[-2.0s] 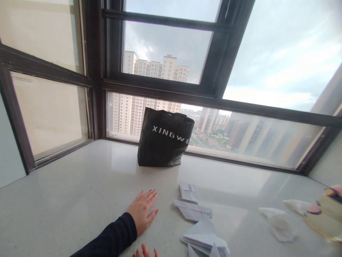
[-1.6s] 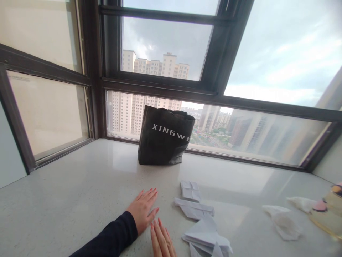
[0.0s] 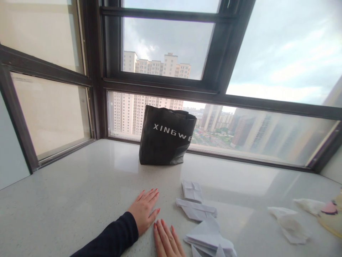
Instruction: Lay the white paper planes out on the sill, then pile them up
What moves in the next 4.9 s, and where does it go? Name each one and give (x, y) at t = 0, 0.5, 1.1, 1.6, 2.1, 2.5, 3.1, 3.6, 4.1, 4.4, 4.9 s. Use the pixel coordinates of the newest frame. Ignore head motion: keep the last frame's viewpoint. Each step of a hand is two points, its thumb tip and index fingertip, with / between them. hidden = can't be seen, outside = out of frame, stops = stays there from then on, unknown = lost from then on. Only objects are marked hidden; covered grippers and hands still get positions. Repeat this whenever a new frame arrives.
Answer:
right hand: (160, 248)/(153, 226) (159, 247)/(152, 225) (162, 248)/(154, 226) (160, 247)/(152, 226) (167, 248)/(154, 226) (168, 248)/(155, 225) (168, 246)/(154, 226) (168, 247)/(153, 227) (167, 246)/(157, 225) (163, 244)/(151, 226) (163, 245)/(152, 226)

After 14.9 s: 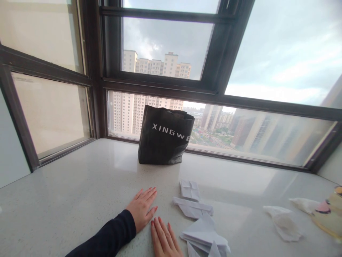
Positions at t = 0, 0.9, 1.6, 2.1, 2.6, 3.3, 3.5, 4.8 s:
wide white paper plane: (204, 232) (193, 224) (176, 234) (172, 243) (171, 251) (169, 245) (167, 239) hidden
long white paper plane: (214, 250) (188, 233) outside (185, 256) outside (188, 256) stops
left hand: (154, 210)/(158, 195) (190, 256)/(199, 229) (147, 194)/(151, 185) (154, 202)/(157, 191) (171, 243)/(165, 194) (149, 200)/(154, 182) (144, 195)/(150, 181) (156, 205)/(157, 189)

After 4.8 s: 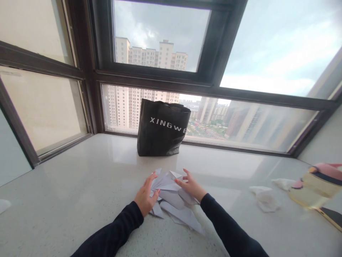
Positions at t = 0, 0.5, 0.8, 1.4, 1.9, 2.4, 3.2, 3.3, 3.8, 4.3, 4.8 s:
wide white paper plane: hidden hidden hidden hidden (146, 228) (144, 230) (144, 230) (144, 230) (154, 207) (150, 215) (150, 215)
left hand: (157, 190)/(157, 177) (150, 184)/(150, 169) (146, 184)/(141, 165) (153, 185)/(157, 176) (155, 196)/(163, 188) (151, 186)/(151, 172) (155, 206)/(154, 187) (151, 212)/(157, 187) (157, 183)/(157, 177) (154, 193)/(158, 187) (154, 193)/(158, 187)
right hand: (176, 180)/(182, 169) (178, 180)/(176, 165) (184, 221)/(171, 211) (183, 247)/(174, 206) (174, 238)/(167, 213) (196, 203)/(192, 186) (191, 200)/(190, 185) (190, 194)/(192, 178) (186, 199)/(186, 185) (180, 208)/(180, 192) (180, 208)/(179, 192)

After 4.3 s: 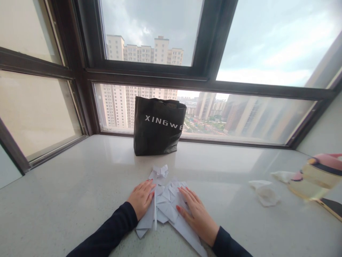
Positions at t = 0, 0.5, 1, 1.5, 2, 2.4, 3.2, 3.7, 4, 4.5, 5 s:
small white origami piece: (160, 172) (160, 172) (160, 172) (160, 172) (160, 172) (160, 172) (160, 172) (160, 172) (160, 172) (163, 175) (161, 164)

